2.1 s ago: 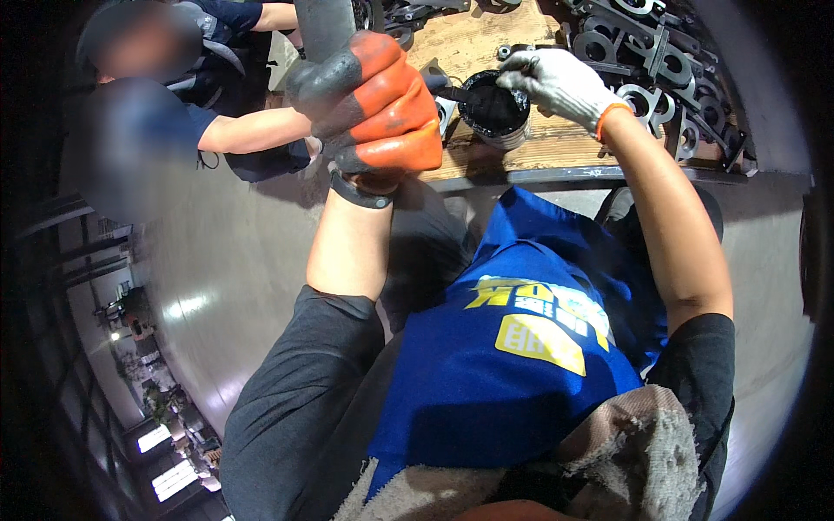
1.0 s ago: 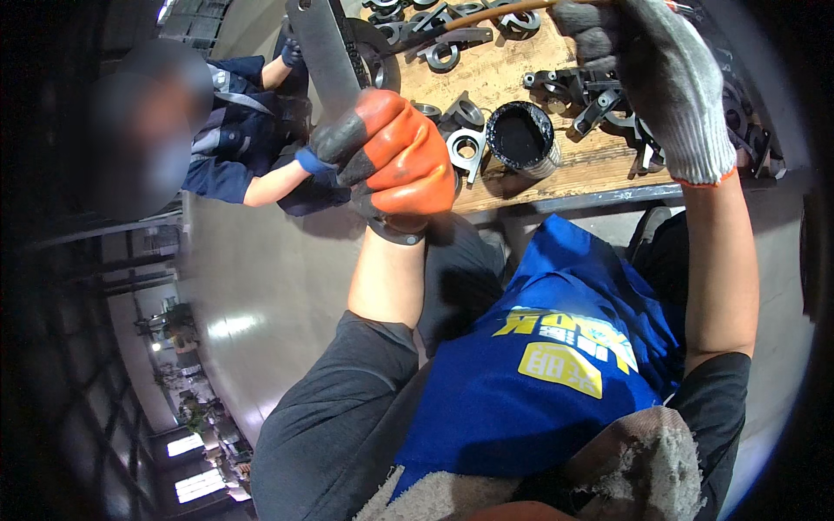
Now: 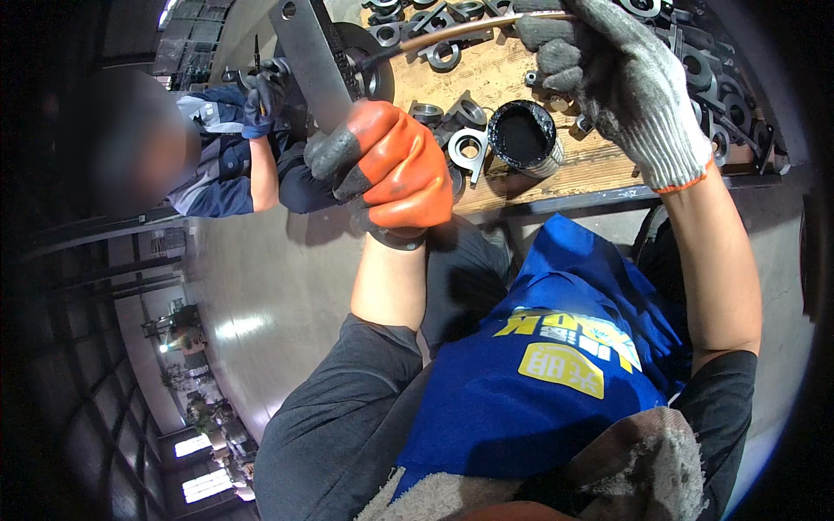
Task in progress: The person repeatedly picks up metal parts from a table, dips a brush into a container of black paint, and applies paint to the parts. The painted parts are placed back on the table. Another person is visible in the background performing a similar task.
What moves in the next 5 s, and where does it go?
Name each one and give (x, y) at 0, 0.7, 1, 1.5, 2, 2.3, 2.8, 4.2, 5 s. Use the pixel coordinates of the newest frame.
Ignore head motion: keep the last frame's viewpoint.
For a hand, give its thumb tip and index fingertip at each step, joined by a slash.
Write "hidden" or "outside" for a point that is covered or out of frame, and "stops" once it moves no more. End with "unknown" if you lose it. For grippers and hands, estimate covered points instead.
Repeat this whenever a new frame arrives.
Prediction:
thin wooden paintbrush: (482, 23) outside (513, 3) (461, 77) (486, 50) outside outside (720, 11) (737, 46)
dark metal bearing housing: (334, 63) (323, 58) (364, 62) (396, 53) (403, 53) (374, 53) (384, 77) hidden hidden
dark metal bearing housing: (514, 16) (514, 16) (514, 16) (514, 16) (514, 16) (514, 16) (514, 16) (514, 16) (530, 22)
left hand: (313, 144)/(333, 169) (330, 144)/(360, 149) (441, 95)/(456, 95) (456, 86)/(458, 83) (455, 85)/(449, 77) (434, 84)/(435, 75) (402, 81)/(406, 92) (486, 40)/(472, 46) (501, 37)/(501, 34)
right hand: (587, 10)/(551, 17) outside outside (528, 102)/(494, 48) (551, 48)/(527, 16) outside unknown

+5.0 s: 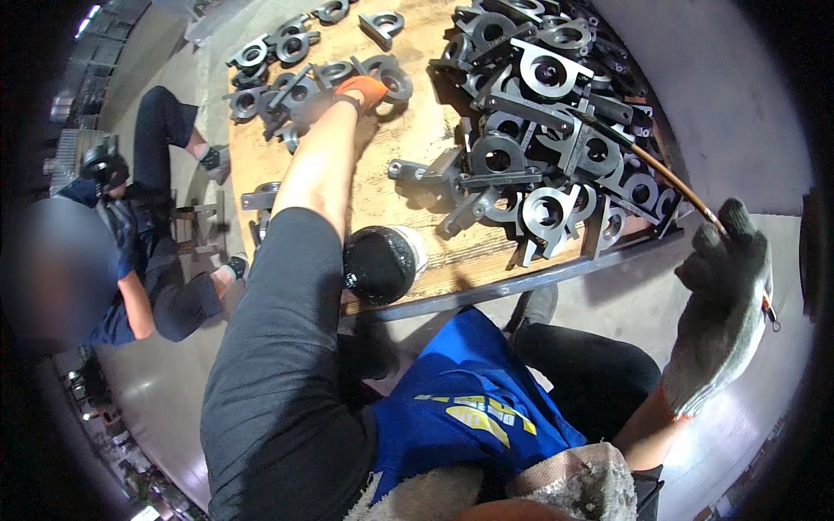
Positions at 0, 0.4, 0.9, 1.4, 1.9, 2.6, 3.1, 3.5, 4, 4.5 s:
thin wooden paintbrush: (678, 185) (643, 161) (560, 150) (496, 135) (298, 266) (298, 260) (287, 309) (480, 141) (562, 141) (612, 135)
dark metal bearing housing: (387, 82) (218, 145) (160, 296) (177, 243) (162, 411) (168, 417) (168, 423) (179, 240) (243, 215) (234, 212)
left hand: (352, 102)/(353, 97) (242, 176)/(251, 176) (195, 274)/(198, 278) (205, 250)/(224, 231) (204, 381)/(222, 352) (212, 389)/(241, 363) (209, 394)/(242, 362) (196, 247)/(210, 258) (268, 222)/(255, 218) (261, 219)/(259, 215)
right hand: (755, 247)/(728, 207) (745, 233)/(715, 173) (719, 206)/(674, 132) (659, 177)/(614, 116) (445, 261)/(384, 188) (403, 251)/(366, 197) (380, 273)/(323, 252) (644, 169)/(554, 123) (686, 170)/(627, 135) (711, 183)/(663, 146)

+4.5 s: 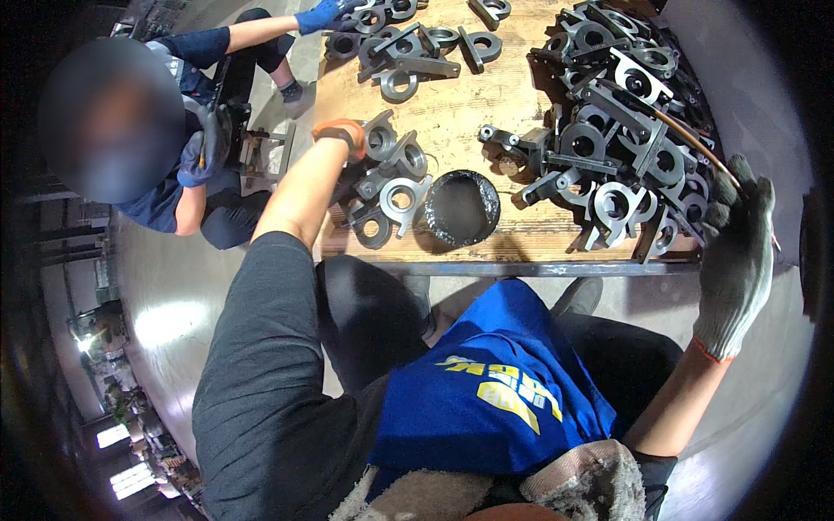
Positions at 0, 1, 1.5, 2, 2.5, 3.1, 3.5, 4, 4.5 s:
thin wooden paintbrush: (697, 143) (713, 167) (609, 173) (494, 192) (491, 193) (601, 104) (506, 100) (495, 104) (495, 152)
dark metal bearing housing: (426, 65) (436, 62) (291, 80) (285, 251) (260, 184) (143, 405) outside outside outside
left hand: (355, 148)/(353, 145) (414, 68)/(413, 55) (311, 63)/(316, 69) (341, 137)/(353, 139) (354, 146)/(346, 116) (274, 180)/(291, 172) (283, 205)/(321, 184) (277, 220)/(317, 198) (276, 221)/(363, 196)
right hand: (759, 193)/(730, 162) (773, 215)/(750, 191) (654, 155)/(634, 145) (469, 215)/(482, 197) (472, 206)/(490, 190) (695, 128)/(651, 101) (628, 108)/(575, 91) (609, 112)/(546, 93) (629, 142)/(563, 113)

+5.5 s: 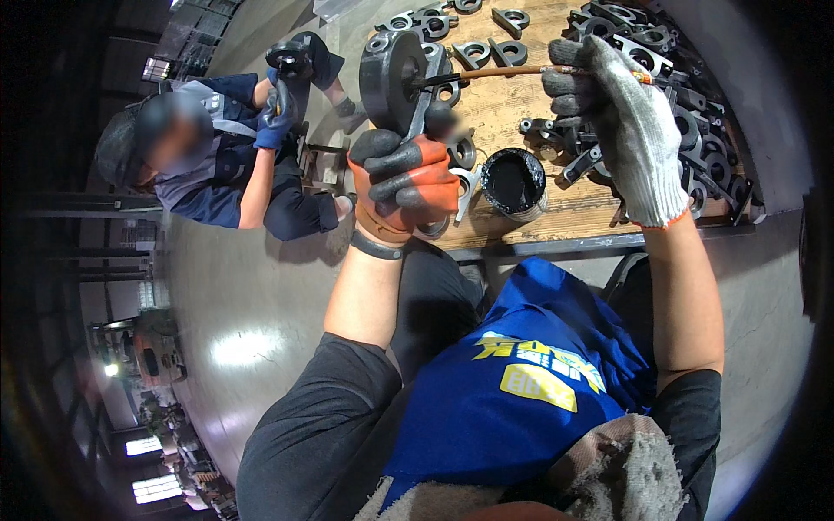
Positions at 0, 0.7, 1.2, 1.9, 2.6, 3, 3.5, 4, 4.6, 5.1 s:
thin wooden paintbrush: (532, 70) (588, 77) (525, 145) (554, 141) (529, 69) (530, 80) (536, 88) (576, 48) (613, 32) (573, 52)
dark metal bearing housing: (400, 79) (390, 80) (444, 109) (405, 84) (432, 82) (434, 80) (430, 82) (436, 85) (431, 87) (393, 89)
left hand: (378, 134)/(448, 107) (393, 130)/(409, 145) (417, 134)/(418, 111) (413, 122)/(398, 85) (433, 123)/(407, 78) (430, 120)/(407, 77) (428, 126)/(408, 77) (424, 125)/(429, 112) (412, 122)/(412, 136) (375, 130)/(443, 104)
right hand: (612, 50)/(567, 37) (640, 50)/(618, 57) (511, 153)/(520, 149) (547, 126)/(566, 132) (570, 69)/(557, 42) (566, 78)/(551, 50) (566, 77)/(551, 51) (668, 69)/(636, 33) (667, 63)/(658, 33) (645, 64)/(626, 34)

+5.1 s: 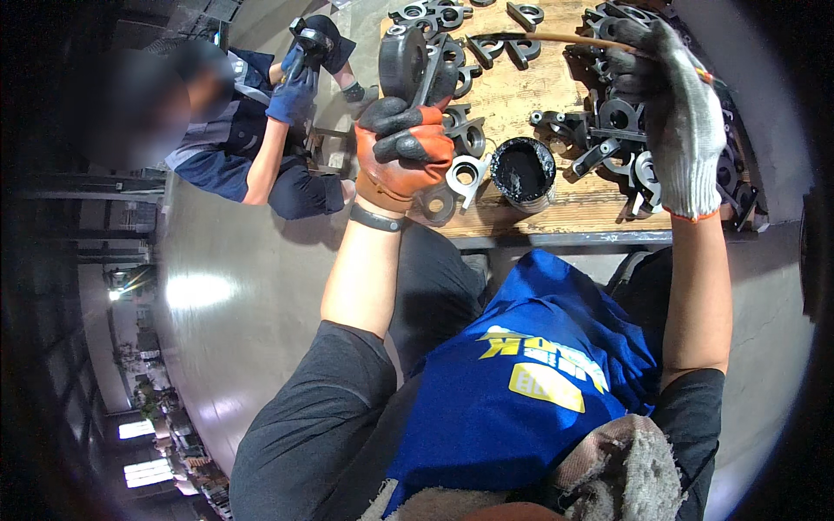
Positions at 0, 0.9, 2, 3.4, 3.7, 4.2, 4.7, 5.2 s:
thin wooden paintbrush: (593, 42) (651, 39) (695, 51) (736, 87) (698, 57) (746, 73) hidden (741, 60)
dark metal bearing housing: (412, 65) (411, 82) (452, 122) hidden hidden hidden hidden hidden
left hand: (392, 104)/(461, 84) (405, 99)/(412, 104) (455, 125)/(440, 120) (571, 358)/(563, 358) (623, 353)/(614, 355) (649, 340)/(637, 338) (647, 229)/(623, 220) (645, 204)/(639, 205)
right hand: (662, 58)/(644, 29) (689, 53)/(667, 32) (747, 72)/(723, 55) (776, 117)/(757, 101) (729, 56)/(712, 53) (761, 77)/(743, 63) unknown

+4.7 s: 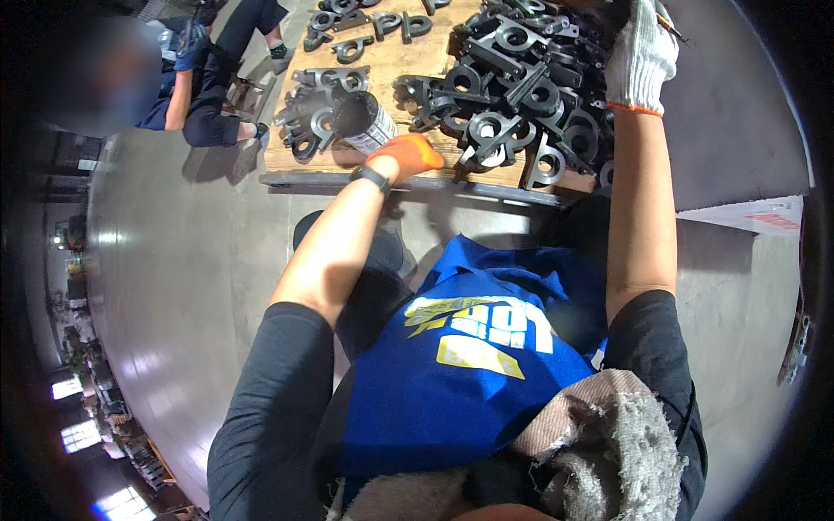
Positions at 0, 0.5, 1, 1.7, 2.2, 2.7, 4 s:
thin wooden paintbrush: (645, 10) (573, 13) (536, 12) (523, 17) (514, 4) outside (446, 3)
grey metal bearing housing: (490, 133) (484, 131) (486, 110) (507, 79) (489, 81) (317, 29) (366, 20)
left hand: (443, 166)/(429, 161) (480, 160)/(476, 161) (469, 112)/(476, 111) (499, 125)/(485, 121) (480, 117)/(469, 105) (337, 65)/(341, 72) (363, 65)/(362, 79)
right hand: (635, 2)/outside (589, 17)/(584, 11) (541, 9)/(538, 7) (532, 13)/(514, 16) outside outside outside

